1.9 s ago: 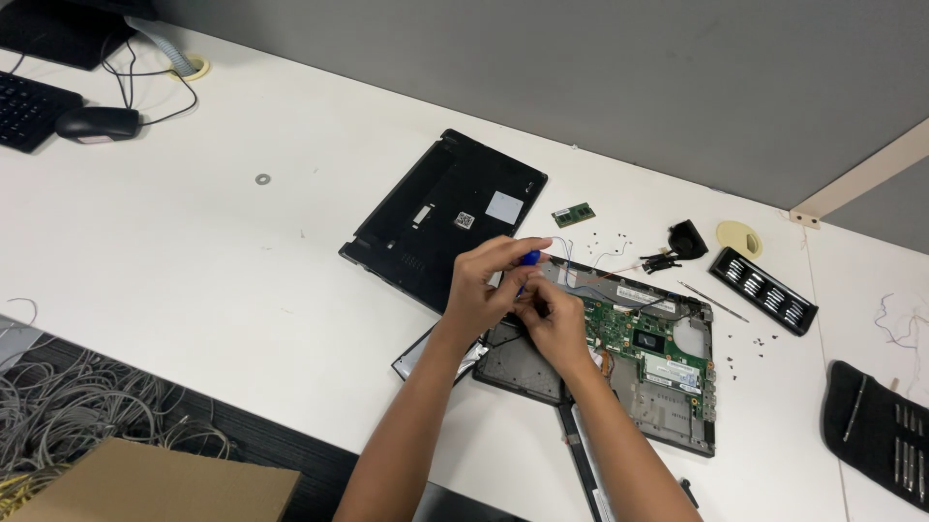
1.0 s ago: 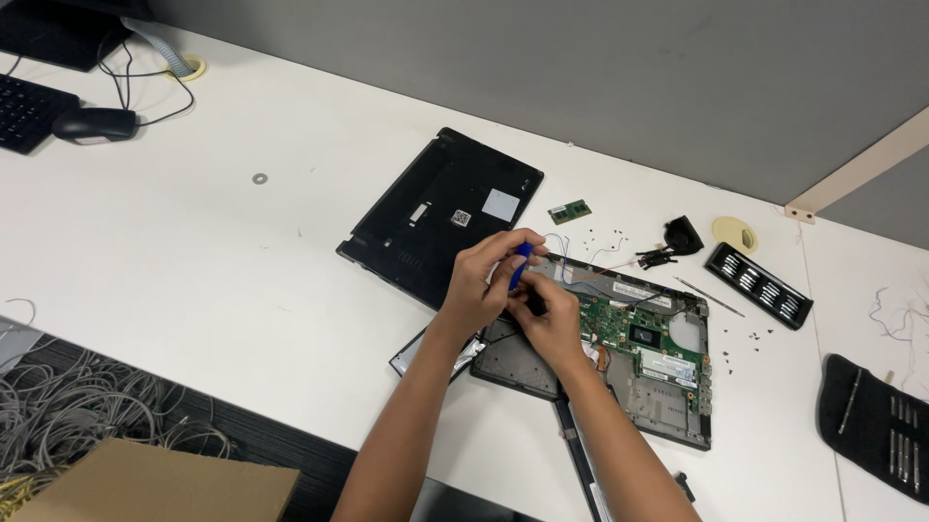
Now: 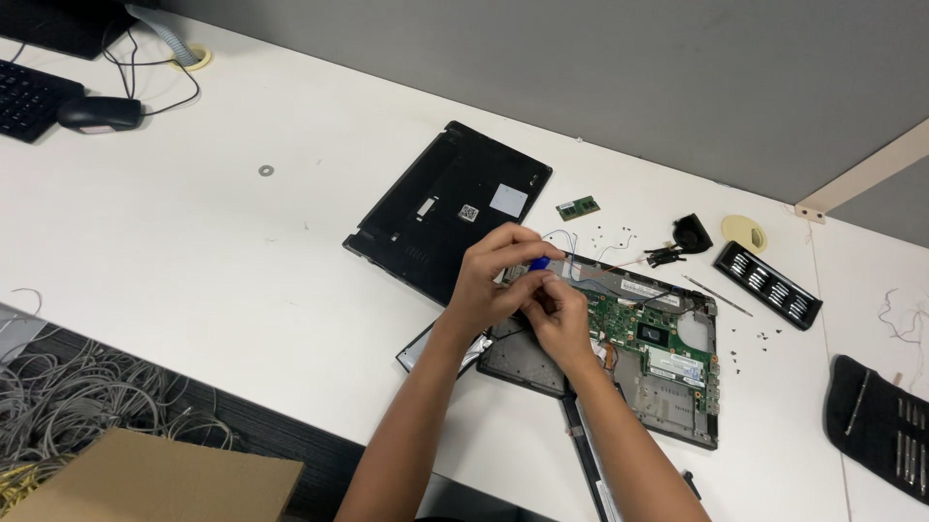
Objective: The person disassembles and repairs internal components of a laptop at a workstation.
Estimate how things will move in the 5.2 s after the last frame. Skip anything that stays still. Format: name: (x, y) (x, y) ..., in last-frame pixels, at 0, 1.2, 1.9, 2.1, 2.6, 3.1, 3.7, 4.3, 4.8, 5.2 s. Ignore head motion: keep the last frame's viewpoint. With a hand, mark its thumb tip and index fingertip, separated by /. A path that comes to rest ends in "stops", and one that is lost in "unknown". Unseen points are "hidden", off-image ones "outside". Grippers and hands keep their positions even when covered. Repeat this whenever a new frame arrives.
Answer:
left hand: (542, 272)/(556, 252) (537, 265)/(561, 247) (546, 268)/(561, 251) (539, 261)/(556, 249) (545, 263)/(561, 257) (538, 254)/(555, 235) (538, 251)/(554, 239) (526, 256)/(555, 240) (560, 281)/(560, 254) (554, 278)/(563, 264)

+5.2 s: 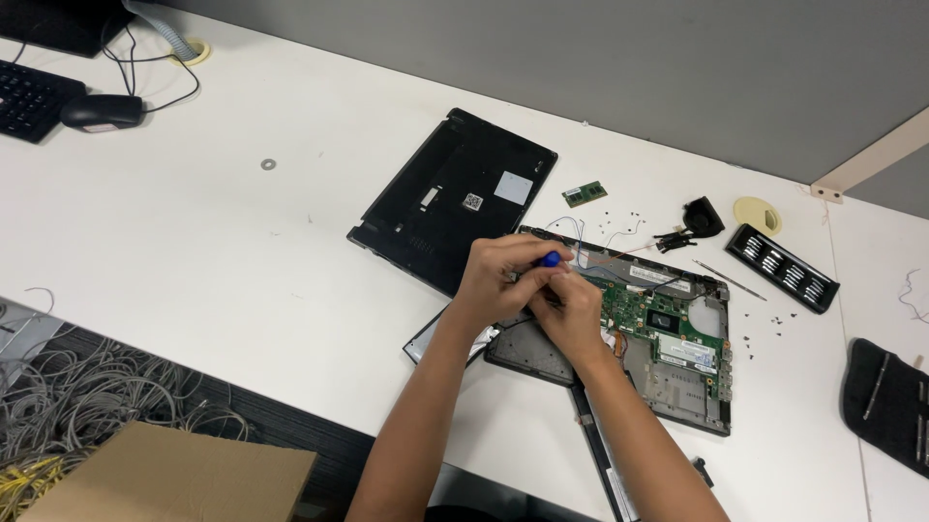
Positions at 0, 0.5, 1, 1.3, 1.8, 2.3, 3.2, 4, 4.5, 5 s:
left hand: (557, 266)/(566, 252) (554, 269)/(575, 258) (559, 270)/(563, 253) (556, 265)/(565, 261) (552, 264)/(560, 261) (553, 263)/(567, 267) (556, 267)/(560, 253) (555, 256)/(571, 255) (544, 249)/(561, 228) (531, 250)/(547, 233)
right hand: (531, 288)/(540, 283) (540, 291)/(541, 289) (530, 290)/(539, 285) (528, 289)/(539, 279) (533, 291)/(533, 278) (530, 288)/(533, 273) (527, 286)/(532, 283) (529, 280)/(538, 268) (532, 284)/(530, 268) (522, 284)/(526, 261)

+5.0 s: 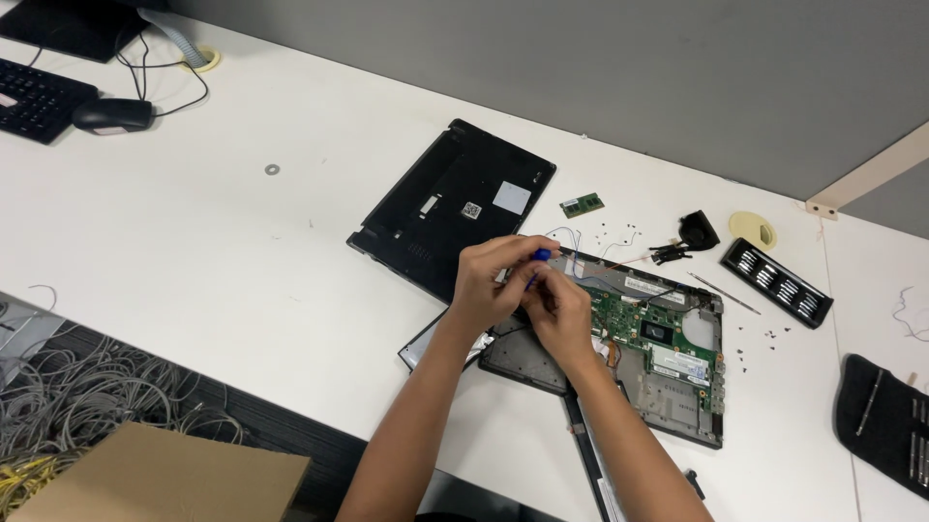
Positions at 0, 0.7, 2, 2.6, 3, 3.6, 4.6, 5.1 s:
left hand: (535, 257)/(551, 241) (536, 264)/(557, 256) (543, 293)/(547, 273) (527, 291)/(531, 281) (526, 287)/(533, 278) (526, 286)/(531, 277) (528, 283)/(533, 272) (527, 287)/(528, 280)
right hand: (525, 291)/(530, 269) (522, 295)/(536, 285) (546, 268)/(528, 238) (523, 269)/(510, 259) (527, 264)/(518, 251) (528, 260)/(524, 248) (533, 256)/(534, 224) (534, 255)/(527, 236)

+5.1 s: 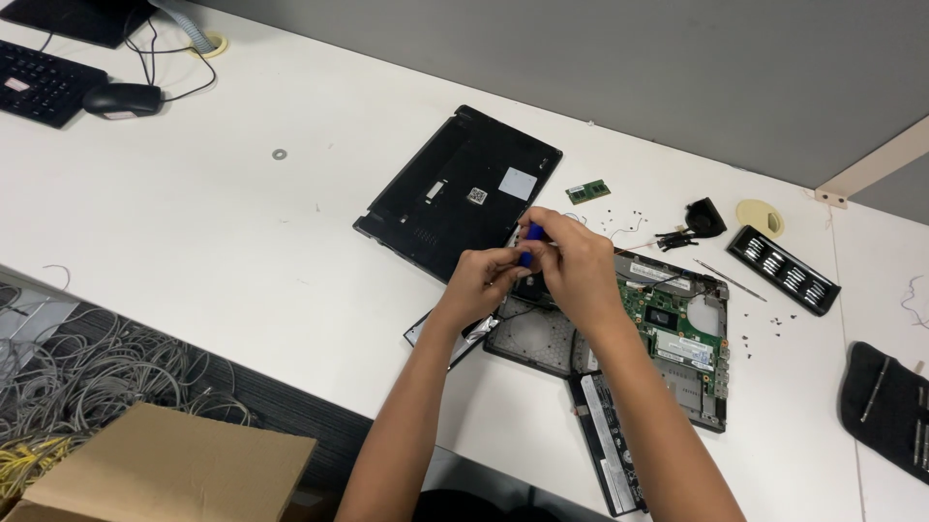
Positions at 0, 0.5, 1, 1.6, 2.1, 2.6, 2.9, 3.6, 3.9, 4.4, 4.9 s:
left hand: (526, 271)/(527, 264) (529, 271)/(528, 256) (527, 271)/(530, 252) (524, 275)/(526, 267) (526, 274)/(529, 257) (525, 279)/(528, 265) (525, 279)/(529, 261) (499, 273)/(509, 267) (507, 282)/(520, 270) stops
right hand: (532, 237)/(525, 217) (518, 238)/(530, 218) (523, 241)/(541, 205) (526, 246)/(523, 224) (515, 245)/(534, 223) (526, 245)/(524, 224) (513, 244)/(522, 223) (494, 240)/(521, 229) (510, 255)/(511, 213) (511, 248)/(533, 232) (519, 270)/(525, 259)

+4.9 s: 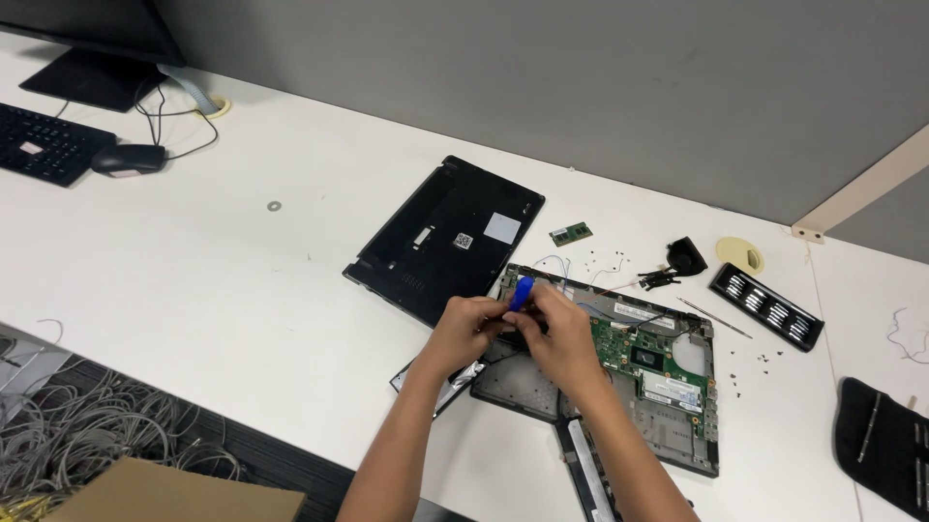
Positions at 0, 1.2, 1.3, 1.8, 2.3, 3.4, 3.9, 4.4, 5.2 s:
blue-handled screwdriver: (518, 300) (787, 443) (783, 449) (658, 510) (640, 505) (658, 433) (664, 427) (662, 428) (658, 432)
black laptop battery with white label: (589, 476) (589, 476) (589, 476) (607, 480) (608, 472) (614, 410) stops
left hand: (502, 327)/(514, 314) (516, 316)/(521, 310) (511, 314)/(518, 309) (518, 318)/(519, 313) (517, 321)/(518, 316) (519, 325)/(518, 323) (520, 324)/(520, 323) (522, 326)/(519, 324) (576, 420)/(579, 357)
right hand: (510, 313)/(517, 303) (784, 419)/(753, 435) (796, 431)/(742, 424) (601, 504)/(653, 480) (583, 513)/(633, 489) (631, 465)/(648, 425) (635, 458)/(655, 423) (635, 462)/(649, 421) (635, 464)/(641, 421)

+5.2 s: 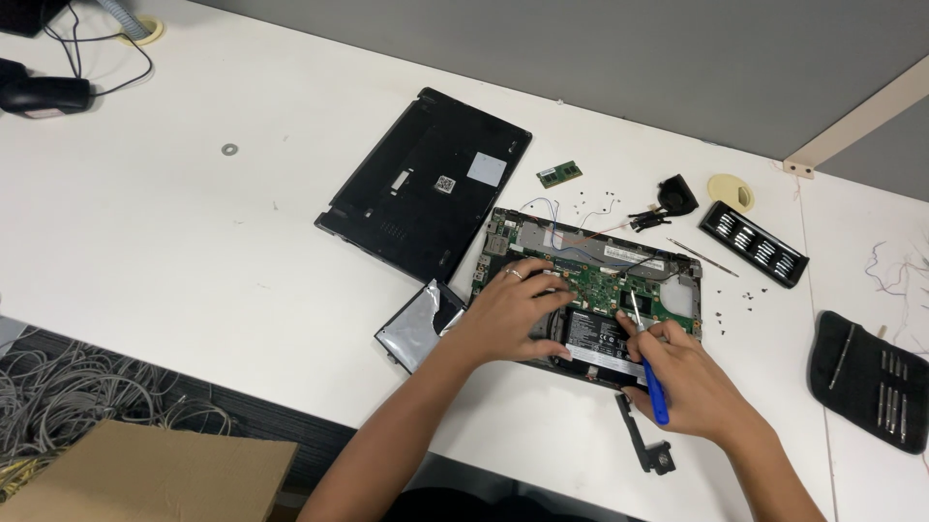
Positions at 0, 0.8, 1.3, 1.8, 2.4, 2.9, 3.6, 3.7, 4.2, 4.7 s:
blue-handled screwdriver: (649, 365) (716, 386) (718, 396) (711, 395) (710, 391) (732, 397) (720, 389) stops
left hand: (568, 361)/(569, 297) (568, 379)/(573, 311) (567, 380)/(574, 311) (570, 377)/(575, 311) (567, 383)/(572, 312) (565, 379)/(572, 312) (515, 253)/(516, 237) (506, 248)/(509, 233) (537, 283)/(529, 293) (472, 244)/(473, 288)
right hand: (627, 397)/(632, 355) (653, 404)/(699, 375) (660, 398)/(699, 382) (661, 390)/(692, 383) (659, 392)/(692, 385) (681, 385)/(710, 386) (659, 393)/(702, 379) stops

